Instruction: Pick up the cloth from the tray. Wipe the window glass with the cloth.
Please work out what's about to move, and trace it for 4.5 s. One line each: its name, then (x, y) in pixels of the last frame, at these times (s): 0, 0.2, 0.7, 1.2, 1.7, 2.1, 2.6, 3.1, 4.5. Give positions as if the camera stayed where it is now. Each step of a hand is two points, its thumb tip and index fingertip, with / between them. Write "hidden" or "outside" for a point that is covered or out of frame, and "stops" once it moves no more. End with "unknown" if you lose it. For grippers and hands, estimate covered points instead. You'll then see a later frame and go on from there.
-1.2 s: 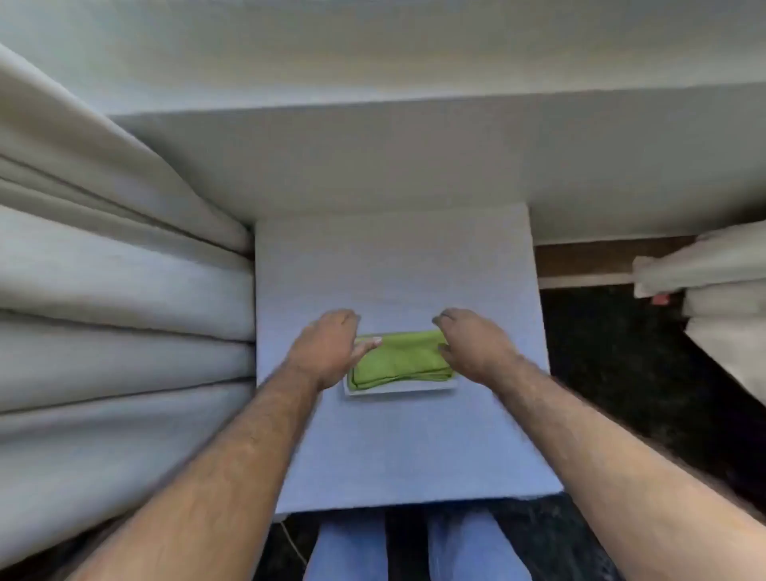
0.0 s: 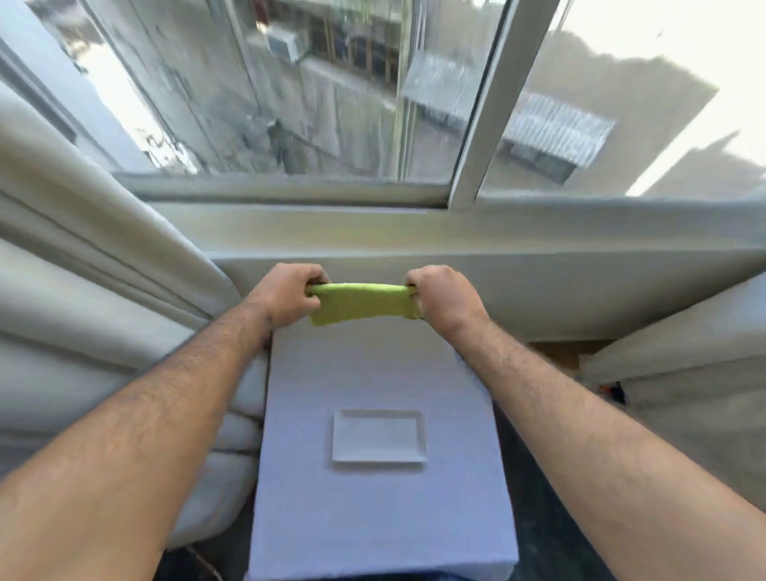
green folded cloth: (365, 302) (355, 199) hidden hidden hidden hidden hidden hidden hidden
left hand: (307, 303)/(322, 294) (267, 193)/(297, 182) unknown
right hand: (422, 296)/(413, 295) (444, 187)/(425, 191) unknown

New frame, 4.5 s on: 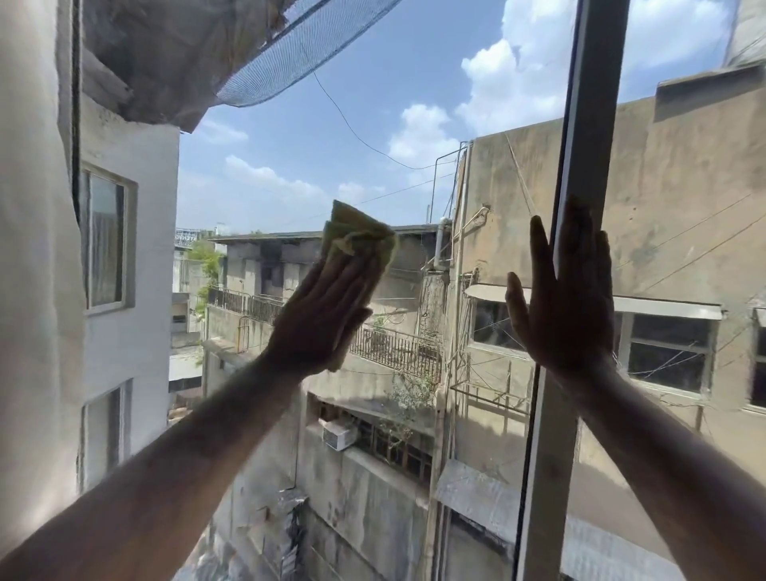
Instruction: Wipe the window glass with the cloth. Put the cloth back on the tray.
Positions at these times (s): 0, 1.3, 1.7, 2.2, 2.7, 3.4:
green folded cloth: (351, 270) (396, 281) (393, 300) (397, 302) (424, 336) outside
left hand: (363, 304)/(368, 258) (429, 307)/(415, 254) (374, 232)/(399, 206) (373, 235)/(392, 215) (371, 282)/(368, 270) outside
right hand: (524, 269)/(553, 212) (521, 270)/(550, 214) (520, 271)/(549, 214) (515, 279)/(541, 219) (436, 404)/(454, 379) outside

